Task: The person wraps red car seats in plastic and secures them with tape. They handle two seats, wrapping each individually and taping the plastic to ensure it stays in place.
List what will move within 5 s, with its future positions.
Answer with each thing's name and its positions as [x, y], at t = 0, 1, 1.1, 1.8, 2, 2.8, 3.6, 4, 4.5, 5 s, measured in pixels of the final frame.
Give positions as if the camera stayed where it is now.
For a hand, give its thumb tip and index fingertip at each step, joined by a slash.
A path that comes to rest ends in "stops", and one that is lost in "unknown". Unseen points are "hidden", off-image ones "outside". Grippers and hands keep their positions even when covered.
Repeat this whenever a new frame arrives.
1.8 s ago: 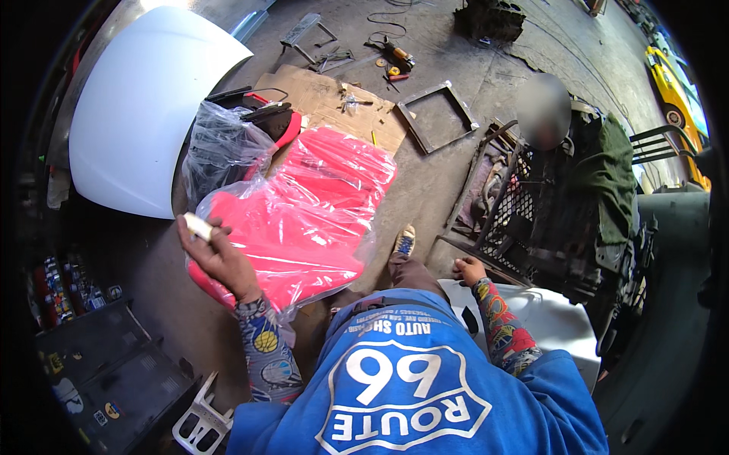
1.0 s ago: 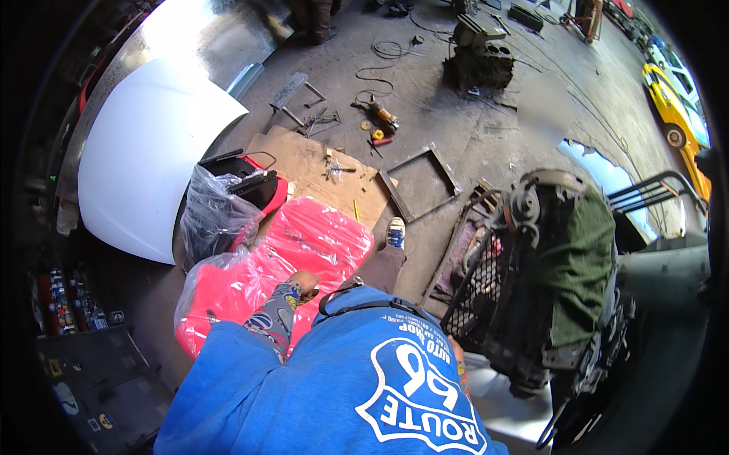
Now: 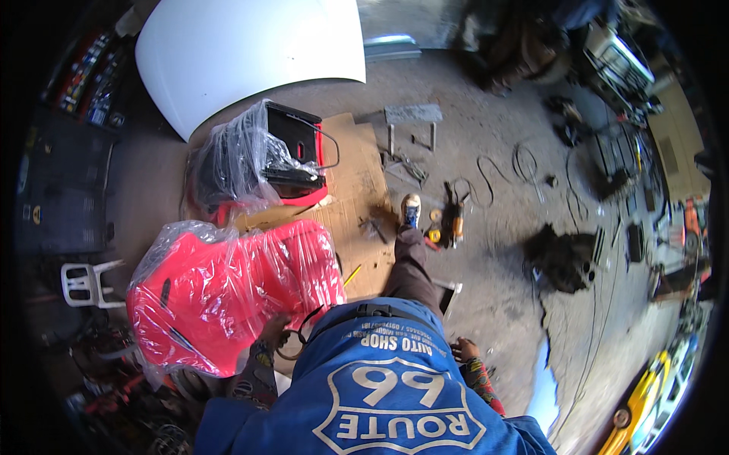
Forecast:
clear plastic seat cover: [237, 157] [237, 157] [237, 157] [237, 157] [237, 157] [252, 163] stops
roll of masking tape: hidden [372, 266] hidden hidden hidden [351, 206] [353, 194] stops
left hand: [287, 321]/[291, 324] [365, 252]/[363, 250] [359, 227]/[366, 229] [352, 131]/[357, 142] [375, 119]/[382, 131] [359, 202]/[359, 202] [275, 193]/[271, 196] [258, 192]/[257, 195] stops
right hand: [460, 337]/[455, 340] [426, 119]/[422, 119] [423, 102]/[418, 102] [354, 69]/[353, 74] [350, 69]/[350, 74] [268, 112]/[259, 111] [262, 113]/[252, 112] [252, 111]/[250, 111] [252, 108]/[246, 110] [256, 108]/[252, 108]

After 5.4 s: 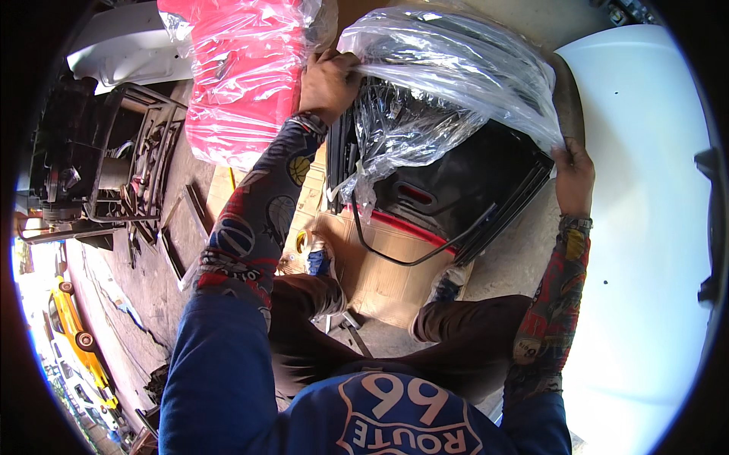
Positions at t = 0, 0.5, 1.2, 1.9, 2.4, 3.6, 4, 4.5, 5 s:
red racing seat with black back: [442, 146] [442, 146] [442, 146] [442, 146] [442, 146] [442, 146] [442, 146] [453, 129] [453, 136]
clear plastic seat cover: [447, 85] [441, 95] [444, 137] [444, 131] [440, 130] [431, 140] [427, 137] [433, 120] [436, 123]
left hand: [360, 72]/[354, 59] [344, 149]/[340, 137] [332, 224]/[326, 220] [320, 140]/[322, 135] [311, 190]/[311, 188] [337, 149]/[331, 153] [325, 98]/[303, 77] [368, 130]/[335, 101] [363, 138]/[341, 104]
right hand: [554, 144]/[558, 140] [563, 162]/[566, 155] [458, 286]/[460, 280] [520, 217]/[524, 216] [489, 263]/[488, 259] [515, 208]/[523, 217] [559, 198]/[559, 197] [526, 197]/[541, 179] [566, 164]/[542, 152]

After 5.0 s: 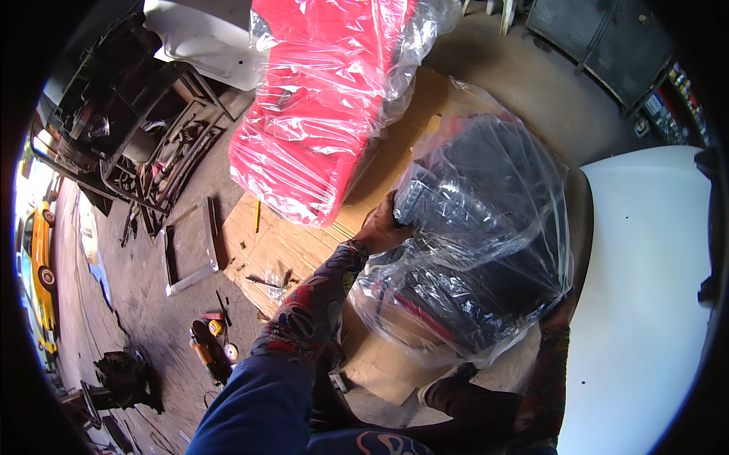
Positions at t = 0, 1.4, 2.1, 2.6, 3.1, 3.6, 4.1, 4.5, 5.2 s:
red racing seat with black back: [478, 239] [462, 244] [463, 260] [464, 257] [465, 252] [472, 245] [484, 218] [503, 228] [492, 301]
clear plastic seat cover: [478, 233] [457, 234] [459, 254] [456, 253] [460, 253] [476, 240] [498, 223] [509, 230] [482, 309]
left hand: [411, 227]/[400, 190] [357, 223]/[352, 232] [363, 258]/[354, 241] [361, 233]/[365, 244] [374, 297]/[384, 302] [373, 287]/[376, 305] [368, 221]/[361, 211] [446, 303]/[435, 300] [375, 346]/[387, 320]
right hand: [571, 283]/[553, 270] [550, 309]/[550, 302] [560, 307]/[572, 312] [570, 307]/[577, 305] [549, 289]/[567, 284] [556, 300]/[567, 295] [582, 298]/[571, 290] [556, 334]/[547, 323] [439, 357]/[432, 349]

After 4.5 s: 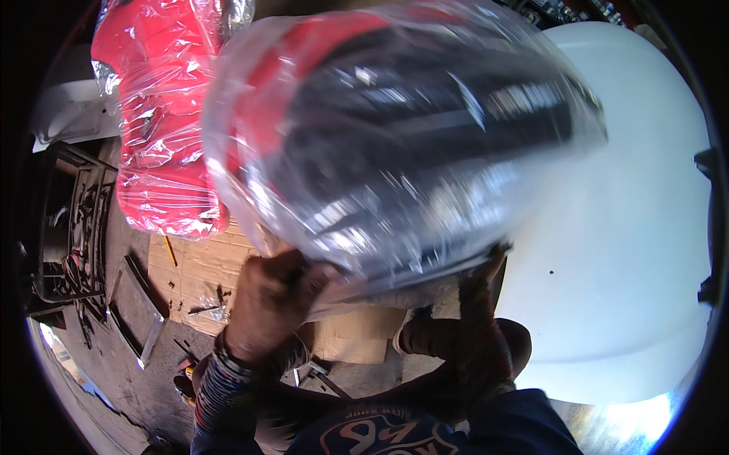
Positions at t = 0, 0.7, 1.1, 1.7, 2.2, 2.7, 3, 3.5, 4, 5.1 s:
red racing seat with black back: [393, 154] [416, 225] [410, 227] [392, 221] [409, 251] [395, 273] [407, 291] [426, 283] [415, 270] [400, 254]
clear plastic seat cover: [393, 154] [404, 244] [409, 237] [378, 247] [368, 320] [382, 289] [344, 343] [414, 325] [393, 281] [387, 274]
left hand: [330, 269]/[323, 267] [304, 331]/[301, 301] [291, 308]/[262, 273] [282, 293]/[272, 288] [351, 327]/[346, 323] [359, 345]/[360, 336] [343, 356]/[347, 338] [295, 320]/[272, 272] [292, 319]/[259, 264] [389, 370]/[394, 342]
right hand: [499, 238]/[485, 229] [387, 308]/[378, 301] [354, 315]/[346, 307] [431, 133]/[419, 124] [276, 315]/[254, 302] [562, 351]/[593, 287] [379, 448]/[326, 443] [606, 362]/[632, 312] [334, 355]/[351, 319] [442, 387]/[427, 364]

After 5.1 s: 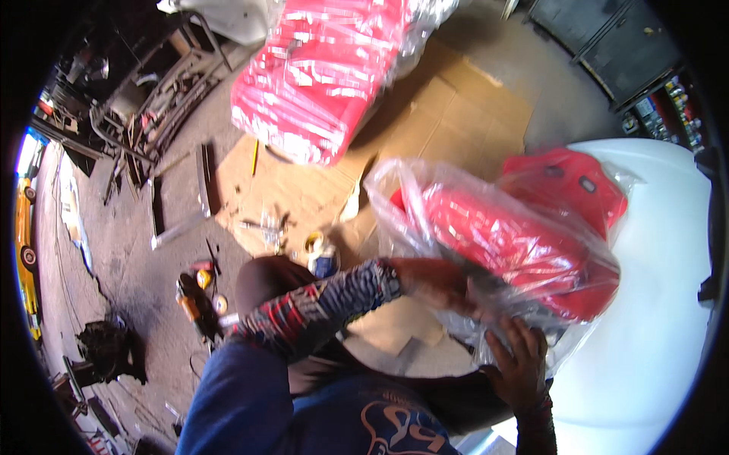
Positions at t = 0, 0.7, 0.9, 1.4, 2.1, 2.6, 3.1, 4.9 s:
red racing seat with black back: [513, 233] [534, 252] [537, 250] [532, 257] [513, 275] [506, 275] [524, 288] [529, 269]
clear plastic seat cover: [496, 245] [514, 263] [517, 266] [514, 270] [503, 294] [500, 288] [516, 300] [525, 287]
left hand: [474, 318]/[471, 307] [420, 194]/[432, 170] [405, 203]/[408, 193] [403, 321]/[417, 296] [409, 403]/[410, 398] [420, 368]/[425, 361] [440, 375]/[448, 355] [467, 341]/[465, 314]
right hand: [484, 367]/[489, 335] [465, 287]/[472, 290] [463, 293]/[470, 295] [446, 312]/[451, 311] [434, 401]/[445, 375] [464, 352]/[470, 346] [472, 364]/[479, 345] [467, 352]/[471, 336]

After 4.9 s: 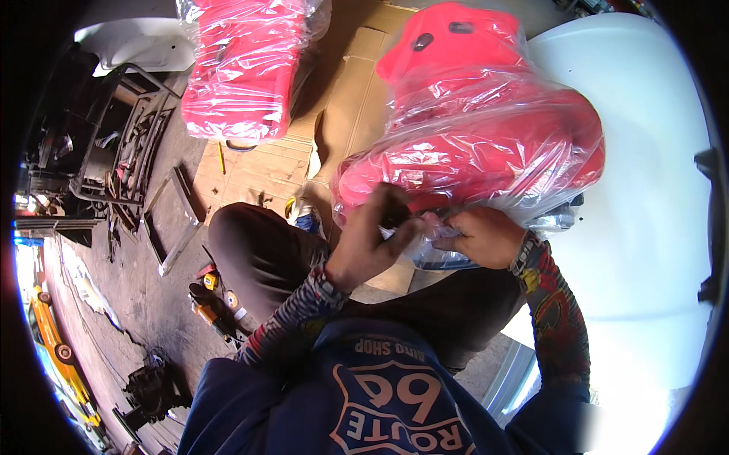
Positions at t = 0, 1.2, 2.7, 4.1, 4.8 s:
red racing seat with black back: [473, 136] [489, 138] [445, 145] [475, 126] [480, 124]
clear plastic seat cover: [473, 154] [481, 158] [447, 168] [474, 148] [477, 143]
roll of masking tape: [293, 208] [293, 208] [293, 208] [393, 210] [384, 173]
left hand: [423, 227]/[415, 201] [431, 224]/[434, 181] [265, 184]/[266, 182] [402, 258]/[408, 223] [395, 221]/[401, 195]
right hand: [437, 245]/[442, 230] [467, 222]/[466, 211] [454, 285]/[460, 232] [441, 259]/[452, 255] [423, 225]/[426, 219]

